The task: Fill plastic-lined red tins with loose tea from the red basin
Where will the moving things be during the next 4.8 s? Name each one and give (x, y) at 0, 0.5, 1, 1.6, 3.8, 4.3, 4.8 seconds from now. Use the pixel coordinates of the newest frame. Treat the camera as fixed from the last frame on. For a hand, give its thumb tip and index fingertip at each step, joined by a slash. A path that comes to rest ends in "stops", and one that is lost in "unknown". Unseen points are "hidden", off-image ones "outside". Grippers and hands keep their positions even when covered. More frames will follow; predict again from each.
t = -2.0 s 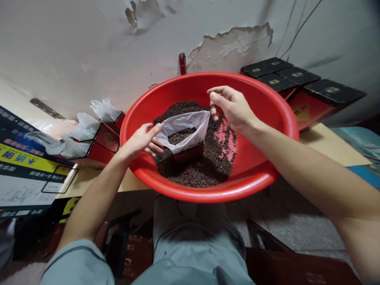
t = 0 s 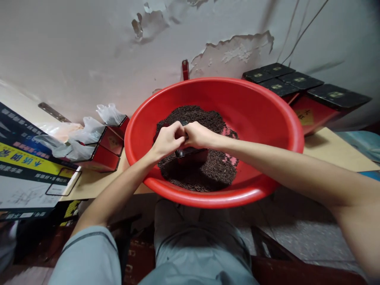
red tea tin: (192, 156) (194, 154) (201, 143) (201, 146) hidden hidden hidden
clear plastic liner bag: (183, 142) (182, 145) (193, 136) (189, 135) hidden hidden hidden
left hand: (183, 139)/(182, 136) (182, 162)/(184, 141) (182, 128)/(196, 121) (198, 149)/(191, 129) unknown
right hand: (182, 147)/(185, 144) (182, 139)/(185, 145) (192, 126)/(193, 133) (189, 123)/(190, 129) unknown

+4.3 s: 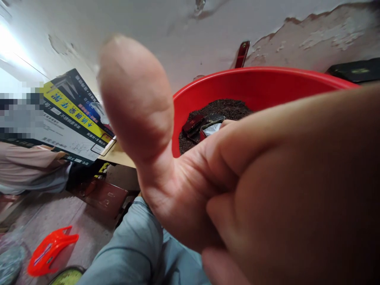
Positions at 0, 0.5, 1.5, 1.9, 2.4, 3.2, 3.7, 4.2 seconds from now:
red tea tin: hidden hidden (216, 144) (208, 145) (212, 144) (213, 149) (212, 149) (218, 149)
clear plastic liner bag: hidden hidden (221, 132) (212, 135) (216, 134) (217, 138) (211, 138) hidden
black tin lid: (200, 128) (200, 128) (200, 128) (200, 128) (200, 128) (199, 127) (214, 91) (229, 130)

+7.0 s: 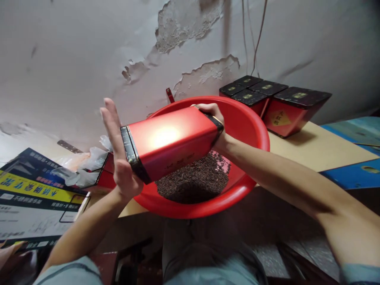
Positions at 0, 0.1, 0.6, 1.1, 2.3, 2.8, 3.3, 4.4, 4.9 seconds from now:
red tea tin: (175, 142) (168, 136) (159, 132) (302, 54) (272, 126) (275, 124) (253, 128) hidden hidden
black tin lid: (134, 154) (129, 149) (135, 149) (213, 56) (263, 109) (266, 107) (268, 111) stops
red tea tin: (121, 153) (121, 153) (121, 153) (121, 153) (121, 153) (121, 153) (121, 153) (120, 152) (135, 113)
clear plastic liner bag: (112, 144) (112, 144) (112, 144) (112, 144) (112, 144) (112, 144) (112, 144) (103, 141) (127, 91)
left hand: (127, 167)/(118, 101) (103, 149)/(118, 94) (123, 162)/(109, 106) (239, 125)/outside (285, 128)/(297, 96) (277, 122)/(290, 101) (202, 118)/(198, 102) (117, 146)/(121, 145) (149, 115)/(152, 107)
right hand: (200, 99)/(191, 110) (207, 103)/(197, 114) (207, 105)/(199, 116) outside/(347, 59) (304, 119)/(303, 117) (311, 104)/(305, 103) (179, 124)/(174, 117) (123, 152)/(119, 144) (151, 120)/(149, 107)

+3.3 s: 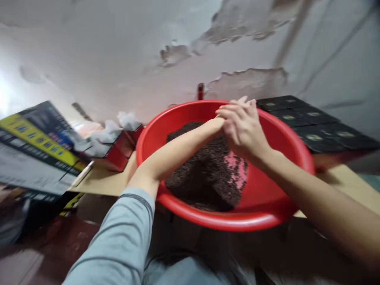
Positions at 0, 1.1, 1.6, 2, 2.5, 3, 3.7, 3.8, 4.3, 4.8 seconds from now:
red tea tin: (136, 133) (129, 132) (161, 97) (204, 158) (196, 166) stops
clear plastic liner bag: (128, 121) (116, 116) (156, 72) (195, 128) (186, 138) (175, 137) (176, 141) (176, 141) (183, 153) (186, 153)
left hand: (232, 123)/(233, 105) (131, 125)/(135, 126) (185, 103)/(190, 96) (197, 122)/(199, 121) (201, 134)/(196, 143) (184, 148)/(189, 146) (184, 147)/(195, 137) (184, 146)/(194, 138) (186, 169)/(194, 146) (190, 167)/(195, 141)
right hand: (220, 123)/(212, 113) (136, 133)/(134, 124) (183, 109)/(184, 94) (212, 149)/(206, 138) (206, 168)/(201, 155) (204, 146)/(201, 144) (206, 135)/(210, 143) (203, 135)/(208, 143) (218, 159)/(208, 148) (208, 166)/(202, 142)

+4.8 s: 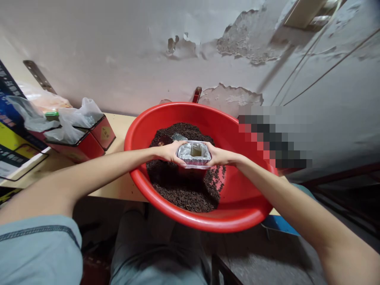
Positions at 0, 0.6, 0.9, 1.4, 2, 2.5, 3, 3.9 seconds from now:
left hand: (186, 167)/(190, 142) (179, 144)/(178, 142) (177, 150)/(179, 145) (172, 166)/(178, 165) (166, 173)/(172, 170) (185, 143)/(180, 147) (183, 145)/(180, 148) unknown
right hand: (202, 168)/(196, 143) (197, 173)/(189, 152) (197, 173)/(189, 152) (203, 175)/(196, 164) (202, 150)/(202, 145) (204, 150)/(203, 152) (204, 148)/(202, 153) (209, 144)/(207, 144)

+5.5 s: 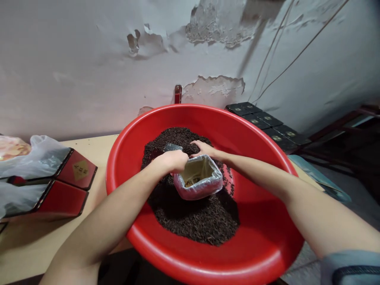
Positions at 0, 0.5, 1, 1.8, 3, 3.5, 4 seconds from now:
handful of loose tea: hidden (194, 145) (210, 133) (215, 143) hidden hidden hidden
left hand: (179, 168)/(181, 170) (189, 158)/(183, 160) (184, 142)/(179, 148) (182, 150)/(181, 151) (179, 158)/(180, 156) (175, 166)/(177, 162) (176, 164)/(174, 157)
right hand: (191, 157)/(188, 144) (191, 151)/(190, 142) (201, 132)/(204, 127) (206, 149)/(204, 132) (209, 135)/(209, 136) unknown

